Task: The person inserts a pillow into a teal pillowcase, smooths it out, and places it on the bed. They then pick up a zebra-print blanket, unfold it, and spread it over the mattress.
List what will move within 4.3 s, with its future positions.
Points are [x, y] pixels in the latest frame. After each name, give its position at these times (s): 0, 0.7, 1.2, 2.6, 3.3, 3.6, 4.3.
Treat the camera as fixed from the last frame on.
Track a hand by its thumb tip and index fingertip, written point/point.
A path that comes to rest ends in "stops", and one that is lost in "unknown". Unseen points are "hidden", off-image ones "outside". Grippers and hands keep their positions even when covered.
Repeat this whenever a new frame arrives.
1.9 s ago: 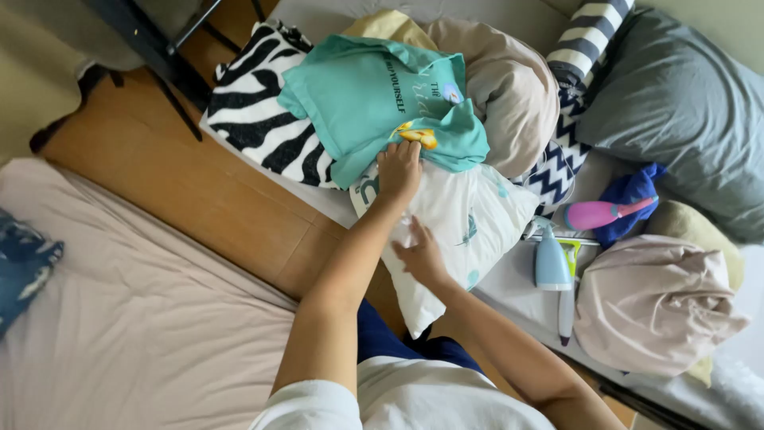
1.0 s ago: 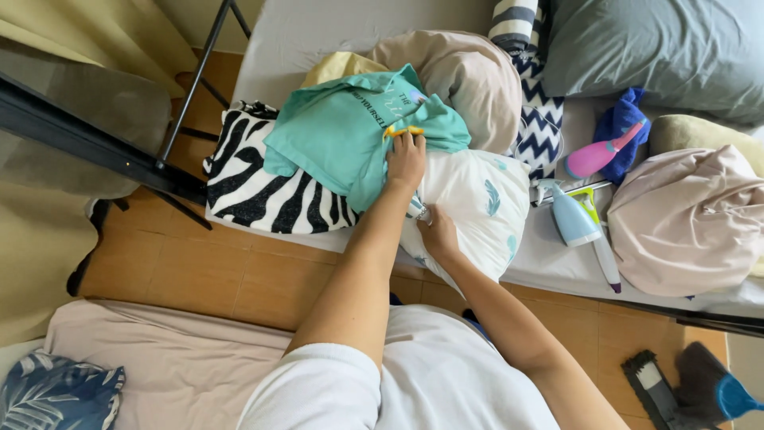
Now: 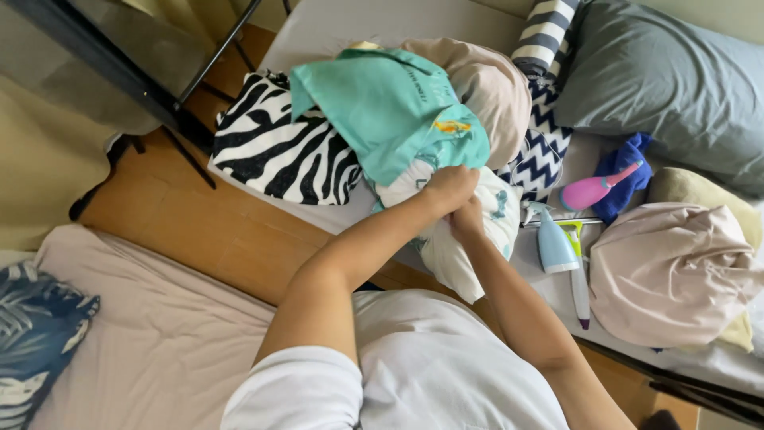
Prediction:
teal floral pillowcase: [392, 113] [381, 153] [365, 169] [354, 185] [379, 153] [399, 171] [412, 194]
white feather-print pillow: [466, 227] [463, 239] [477, 230] [455, 249] [493, 176] [493, 195] [510, 231]
left hand: [469, 184]/[468, 181] [459, 186]/[461, 191] [435, 211]/[434, 201] [443, 239]/[428, 227] [471, 221]/[461, 214] [465, 205]/[463, 210] [475, 211]/[476, 208]
right hand: [452, 191]/[449, 190] [457, 180]/[456, 180] [448, 184]/[434, 175] [467, 215]/[467, 217] [496, 215]/[496, 200] [502, 251]/[510, 259] [504, 214]/[526, 168]

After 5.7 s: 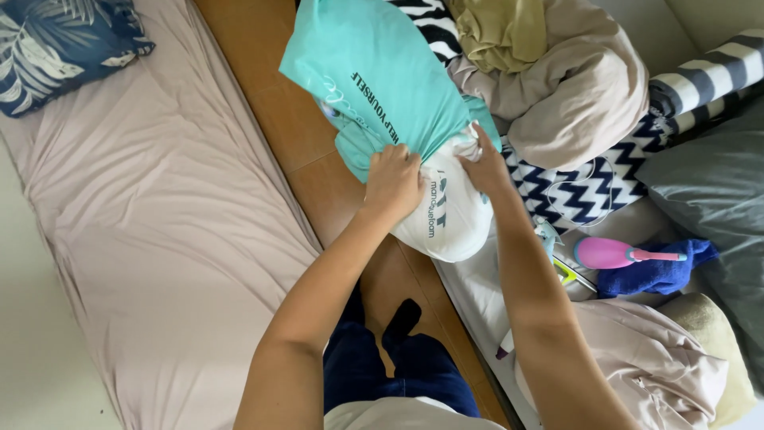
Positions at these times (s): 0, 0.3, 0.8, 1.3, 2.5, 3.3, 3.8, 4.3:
teal floral pillowcase: [376, 84] [357, 89] [411, 80] [457, 94] [454, 107] [439, 95] [439, 58] [420, 37]
white feather-print pillow: [448, 203] [421, 208] [481, 213] [474, 236] [466, 242] [463, 234] [430, 209] [429, 192]
left hand: [421, 176]/[414, 168] [415, 166]/[402, 153] [471, 160]/[474, 146] [453, 183]/[455, 170] [459, 223]/[453, 218] [498, 171]/[502, 141] [521, 147]/[513, 145] [462, 114]/[456, 120]
right hand: [458, 160]/[476, 124] [431, 165]/[444, 165] [510, 160]/[513, 166] [470, 202]/[483, 189] [491, 190]/[489, 177] [501, 188]/[499, 181] [464, 134]/[472, 131] [475, 155]/[480, 147]

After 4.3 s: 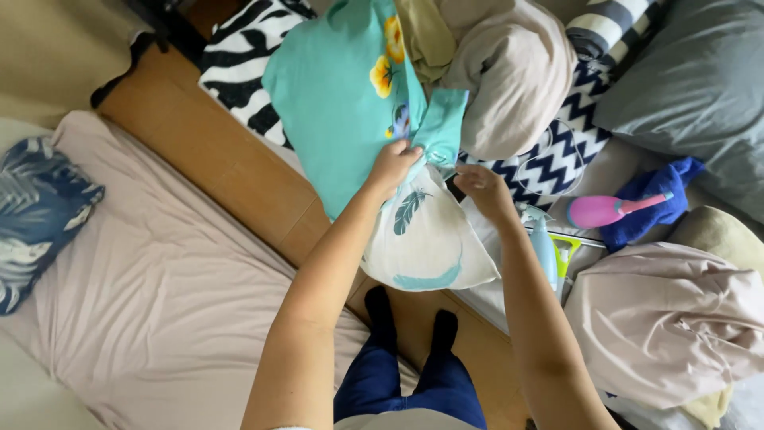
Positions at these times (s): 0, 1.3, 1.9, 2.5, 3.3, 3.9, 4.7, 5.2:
teal floral pillowcase: [352, 102] [371, 101] [406, 83] [396, 85] [422, 101] [420, 150] [559, 268] [539, 358]
white feather-print pillow: [424, 233] [420, 201] [425, 189] [435, 183] [417, 202] [420, 239] [538, 392] outside
left hand: [421, 151]/[419, 157] [457, 222]/[448, 219] [419, 144]/[420, 148] [503, 190]/[532, 160] [494, 180]/[499, 169] [442, 262]/[405, 220] [516, 328]/[510, 324] outside
right hand: [450, 184]/[452, 171] [472, 163]/[467, 171] [485, 218]/[489, 194] [484, 177]/[488, 152] [484, 205]/[486, 197] [479, 222]/[473, 213] [584, 322]/[591, 309] [601, 416]/[594, 382]

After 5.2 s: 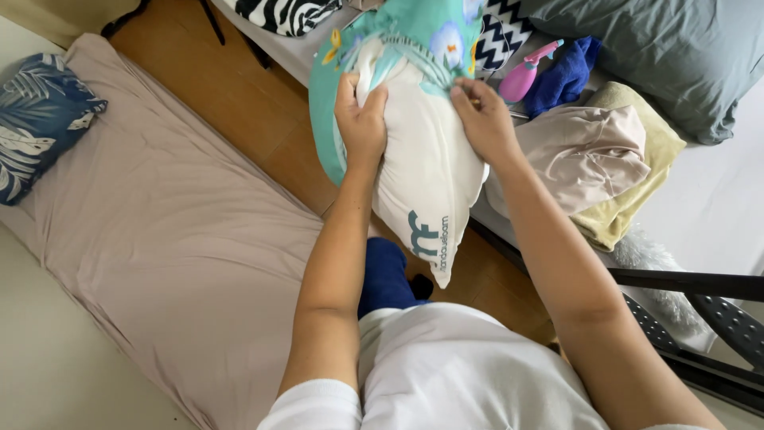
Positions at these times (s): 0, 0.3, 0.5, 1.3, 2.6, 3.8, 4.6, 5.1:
teal floral pillowcase: [406, 42] [401, 99] [403, 126] [476, 185] [413, 233] [427, 224] [303, 259] [318, 289]
white feather-print pillow: [424, 161] [417, 207] [409, 230] [400, 276] [429, 368] [449, 351] [438, 358] [398, 359]
left hand: [379, 85]/[371, 90] [383, 144]/[377, 143] [381, 167]/[375, 167] [383, 276]/[353, 239] [406, 320]/[415, 281] [453, 275]/[443, 269] [383, 273]/[378, 284] [412, 343]/[393, 310]
right hand: [454, 93]/[455, 83] [449, 159]/[448, 148] [432, 189]/[434, 176] [460, 230]/[460, 239] [432, 301]/[437, 291] [473, 291]/[490, 287] [500, 428]/[547, 330] [426, 343]/[431, 311]

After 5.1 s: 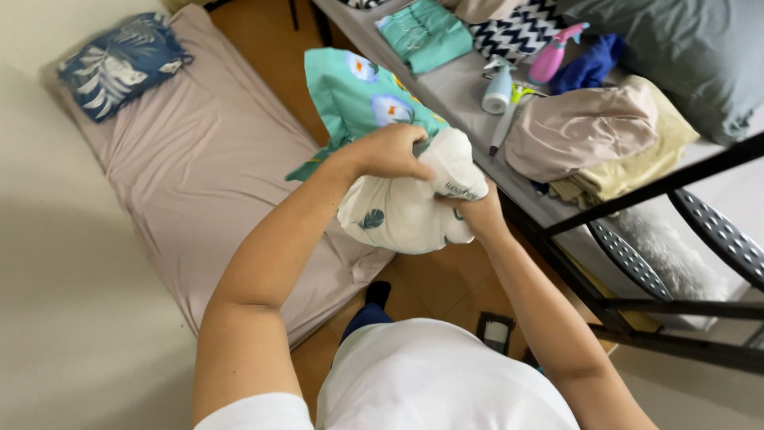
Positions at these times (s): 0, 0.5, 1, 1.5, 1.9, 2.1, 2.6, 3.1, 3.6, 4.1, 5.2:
teal floral pillowcase: [364, 105] [374, 102] [397, 103] [386, 119] [360, 150] [321, 136] [324, 139] [333, 93] [270, 63] [238, 79] [224, 177]
white feather-print pillow: [412, 201] [394, 201] [386, 198] [433, 192] [430, 224] [393, 209] [348, 198] [371, 163] [353, 124] hidden [278, 191]
left hand: [428, 169]/[416, 148] [409, 156]/[409, 159] [437, 196]/[446, 172] [411, 187]/[422, 158] [402, 215]/[397, 211] [361, 170]/[357, 168] [338, 132]/[332, 137] [362, 103]/[353, 107] [355, 58]/[346, 67] [339, 103]/[322, 108] [263, 154]/[263, 144]
right hand: [436, 199]/[446, 173] [417, 210]/[423, 184] [431, 199]/[443, 187] [454, 133]/[472, 122] [427, 117]/[415, 102] [385, 127]/[387, 102] [366, 188]/[385, 161] [409, 172]/[433, 127] [353, 119]/[350, 79] [325, 70]/[324, 77] [281, 187]/[278, 168]

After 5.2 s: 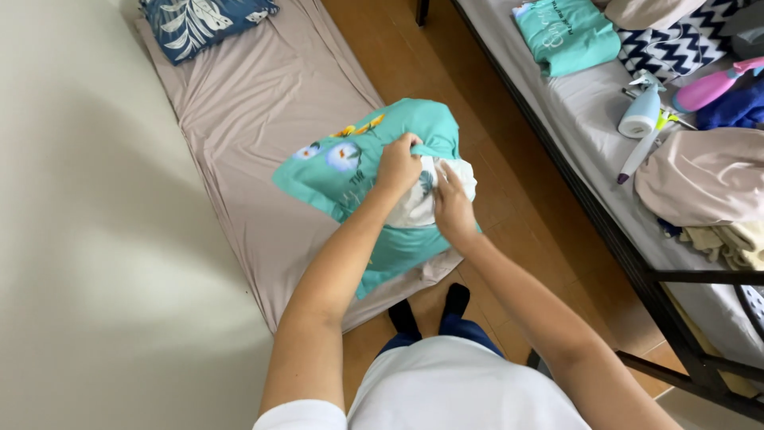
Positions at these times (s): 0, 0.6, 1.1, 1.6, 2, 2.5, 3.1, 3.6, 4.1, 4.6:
teal floral pillowcase: [370, 167] [386, 129] [354, 172] [379, 191] [392, 194] [443, 178] [464, 170] [421, 183] [395, 187] [350, 178]
white feather-print pillow: [427, 193] [464, 147] [415, 172] [435, 200] [430, 208] [428, 197] [446, 230] [438, 186] [439, 206] [402, 153]
left hand: [416, 150]/[418, 139] [438, 166]/[446, 152] [390, 153]/[388, 146] [418, 184]/[419, 177] [402, 194]/[398, 188] [420, 186]/[420, 165] [442, 179]/[434, 160] [367, 177]/[323, 172] [357, 169]/[349, 172] [321, 142]/[319, 138]
right hand: [436, 191]/[436, 170] [400, 168]/[401, 153] [431, 183]/[424, 171] [454, 187]/[468, 187] [454, 197]/[451, 202] [438, 189]/[437, 194] [447, 188]/[448, 189] [463, 131]/[463, 138] [413, 151]/[415, 153] [402, 170]/[405, 160]

